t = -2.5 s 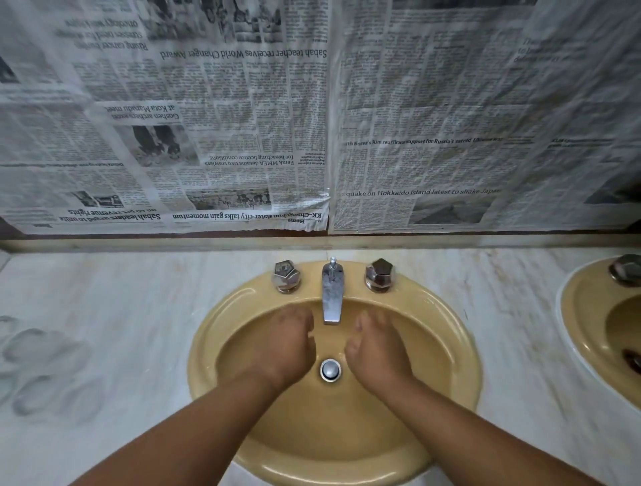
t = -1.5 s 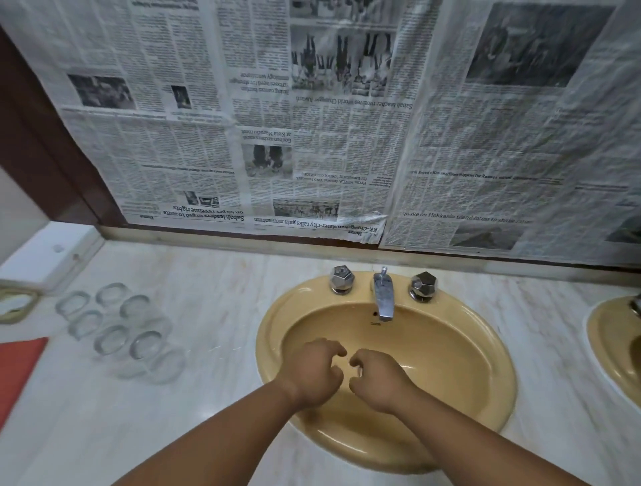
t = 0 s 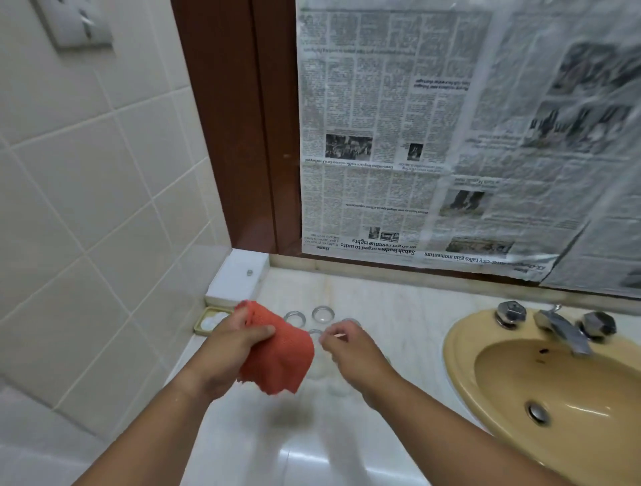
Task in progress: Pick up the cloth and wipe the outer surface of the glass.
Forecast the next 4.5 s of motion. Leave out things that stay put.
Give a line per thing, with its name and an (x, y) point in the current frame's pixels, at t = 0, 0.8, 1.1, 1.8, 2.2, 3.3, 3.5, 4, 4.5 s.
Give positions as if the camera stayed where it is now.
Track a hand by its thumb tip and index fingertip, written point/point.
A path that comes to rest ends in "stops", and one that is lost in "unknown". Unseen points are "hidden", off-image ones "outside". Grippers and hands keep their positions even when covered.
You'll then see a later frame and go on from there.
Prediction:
red cloth: (276, 353) (422, 262) (411, 233) (306, 252) (309, 227) (324, 302) (333, 291) (338, 202) (428, 109)
clear drinking glass: (294, 322) (294, 322) (294, 322) (294, 322) (294, 322) (293, 327) (288, 302) (322, 244) (384, 157)
left hand: (273, 328)/(272, 325) (378, 237)/(384, 201) (368, 207)/(376, 205) (296, 253)/(307, 245) (288, 235)/(295, 226) (293, 346)/(297, 323) (295, 314)/(294, 300) (329, 243)/(340, 232) (397, 128)/(399, 140)
right hand: (320, 336)/(323, 340) (437, 242)/(429, 207) (427, 206)/(424, 200) (334, 258)/(325, 247) (338, 225)/(337, 215) (341, 318)/(328, 305) (346, 303)/(345, 286) (346, 183)/(331, 191) (422, 142)/(432, 94)

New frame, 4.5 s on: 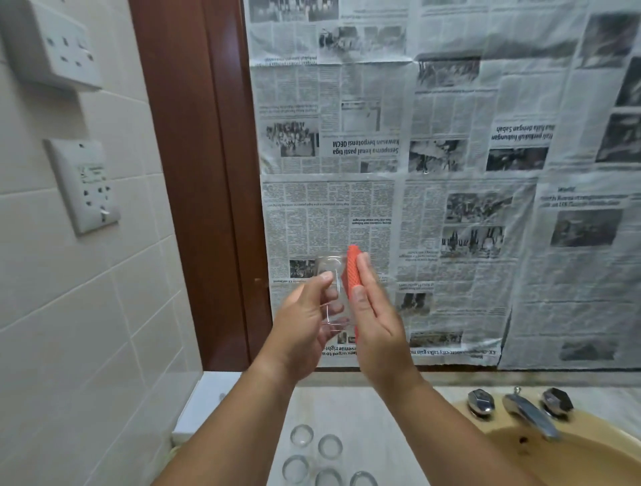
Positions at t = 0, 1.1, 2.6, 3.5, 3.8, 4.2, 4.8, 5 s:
red cloth: (353, 269) (415, 255) (426, 226) (424, 254) (415, 253) (367, 273) (410, 262) (412, 233)
clear drinking glass: (333, 292) (385, 269) (397, 257) (399, 271) (403, 293) (379, 318) (378, 273) (388, 275)
left hand: (337, 274)/(342, 277) (390, 248)/(388, 249) (407, 240)/(396, 237) (404, 245)/(409, 255) (405, 259)/(405, 281) (336, 248)/(404, 267) (379, 248)/(378, 257) (374, 252)/(388, 257)
right hand: (355, 285)/(356, 252) (419, 276)/(417, 234) (431, 250)/(430, 210) (428, 279)/(428, 237) (423, 237)/(399, 239) (383, 289)/(360, 283) (414, 286)/(413, 246) (419, 246)/(418, 213)

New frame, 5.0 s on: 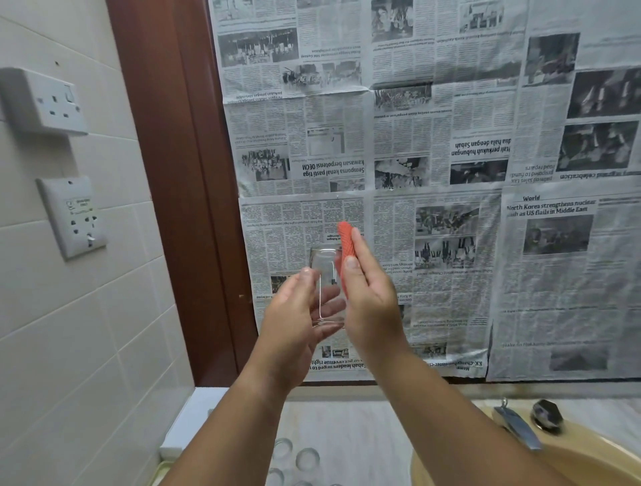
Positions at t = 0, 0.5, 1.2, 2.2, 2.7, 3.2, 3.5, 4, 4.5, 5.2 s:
red cloth: (346, 246) (337, 264) (315, 331) (311, 309) (318, 313) (288, 315) (264, 315) (243, 323) (235, 326) (244, 323)
clear drinking glass: (327, 286) (319, 279) (286, 302) (281, 311) (293, 310) (286, 327) (261, 323) (237, 334) (230, 336) (237, 335)
left hand: (310, 265)/(329, 269) (309, 257)/(326, 256) (296, 283)/(307, 286) (275, 285)/(309, 297) (291, 292)/(298, 295) (262, 281)/(270, 311) (234, 284)/(253, 300) (224, 283)/(241, 328) (209, 280)/(231, 331) (217, 290)/(221, 327)
right hand: (350, 258)/(353, 228) (348, 258)/(335, 237) (325, 301)/(299, 309) (309, 324)/(317, 298) (301, 321)/(334, 295) (268, 313)/(286, 329) (245, 317)/(268, 318) (233, 321)/(260, 325) (225, 324)/(249, 328) (234, 317)/(251, 327)

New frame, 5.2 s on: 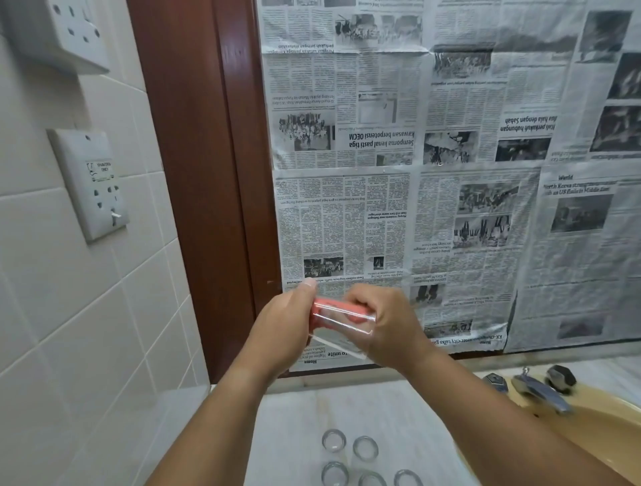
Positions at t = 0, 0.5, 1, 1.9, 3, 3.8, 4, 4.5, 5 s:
red cloth: (340, 313) (340, 313) (340, 312) (337, 319) (351, 318) (344, 275) (340, 290) (354, 259) (350, 262)
clear drinking glass: (340, 327) (341, 324) (343, 316) (342, 318) (319, 314) (322, 296) (316, 289) (329, 287) (320, 276)
left hand: (312, 275)/(312, 319) (311, 276)/(318, 317) (317, 273)/(325, 308) (314, 273)/(323, 306) (296, 283)/(305, 310) (320, 268)/(323, 258) (315, 260)/(327, 258) (320, 257)/(336, 259) (326, 248)/(332, 251)
right hand: (329, 306)/(346, 317) (328, 306)/(339, 314) (329, 303)/(335, 314) (327, 306)/(327, 316) (352, 305)/(339, 317) (345, 275)/(353, 244) (337, 286)/(348, 254) (359, 254)/(367, 224) (353, 263)/(365, 227)

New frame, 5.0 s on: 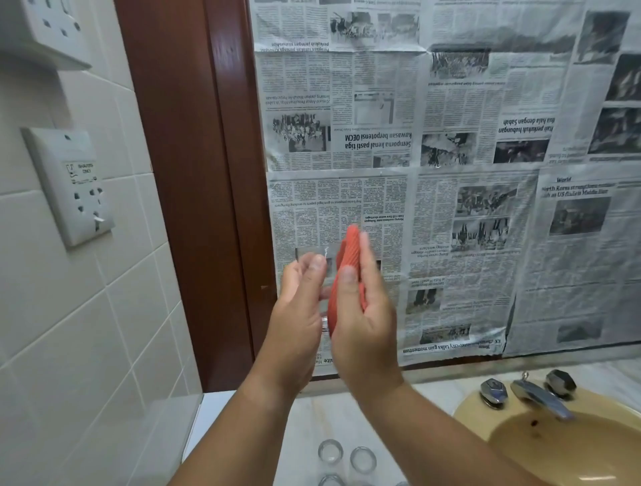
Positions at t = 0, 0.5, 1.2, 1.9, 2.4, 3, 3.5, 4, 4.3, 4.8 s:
red cloth: (347, 270) (348, 287) (395, 273) (469, 256) (455, 276) (467, 329) (400, 292) (480, 286) (440, 324) (471, 291)
clear drinking glass: (316, 284) (317, 278) (361, 263) (431, 266) (468, 270) (386, 293) (399, 291) (410, 289) (418, 293) (444, 315)
left hand: (321, 255)/(328, 257) (324, 253)/(312, 242) (375, 245)/(355, 233) (458, 236)/(435, 247) (515, 242)/(452, 223) (424, 248)/(367, 255) (353, 261)/(409, 266) (418, 268)/(401, 280) (435, 276)/(382, 270) (463, 302)/(448, 296)
right hand: (350, 270)/(363, 232) (352, 280)/(359, 242) (400, 276)/(407, 236) (486, 251)/(476, 213) (470, 241)/(421, 251) (460, 291)/(440, 308) (398, 305)/(373, 286) (475, 299)/(471, 271) (442, 293)/(430, 303) (471, 286)/(448, 281)

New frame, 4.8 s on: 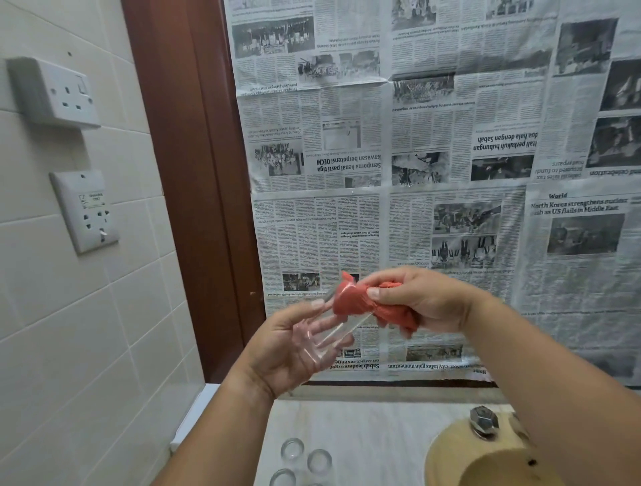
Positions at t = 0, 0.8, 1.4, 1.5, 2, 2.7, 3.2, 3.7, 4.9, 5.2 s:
red cloth: (371, 304) (351, 328) (343, 320) (339, 316) (338, 315) (337, 314) (331, 314) (337, 314) (331, 302) (345, 258)
clear drinking glass: (334, 323) (355, 326) (351, 324) (344, 327) (340, 326) (339, 317) (333, 323) (337, 325) (306, 306) (318, 295)
left hand: (338, 311)/(352, 307) (329, 283)/(325, 315) (318, 282)/(326, 313) (316, 276)/(334, 321) (312, 281)/(330, 326) (312, 280)/(326, 313) (310, 278)/(332, 321) (315, 276)/(328, 315) (312, 268)/(324, 268) (333, 263)/(342, 266)
right hand: (368, 299)/(353, 293) (335, 314)/(341, 328) (332, 315)/(339, 325) (335, 317)/(351, 315) (332, 318)/(347, 315) (325, 312)/(335, 315) (325, 309)/(348, 313) (324, 314)/(345, 315) (325, 317)/(331, 278) (344, 267)/(353, 233)

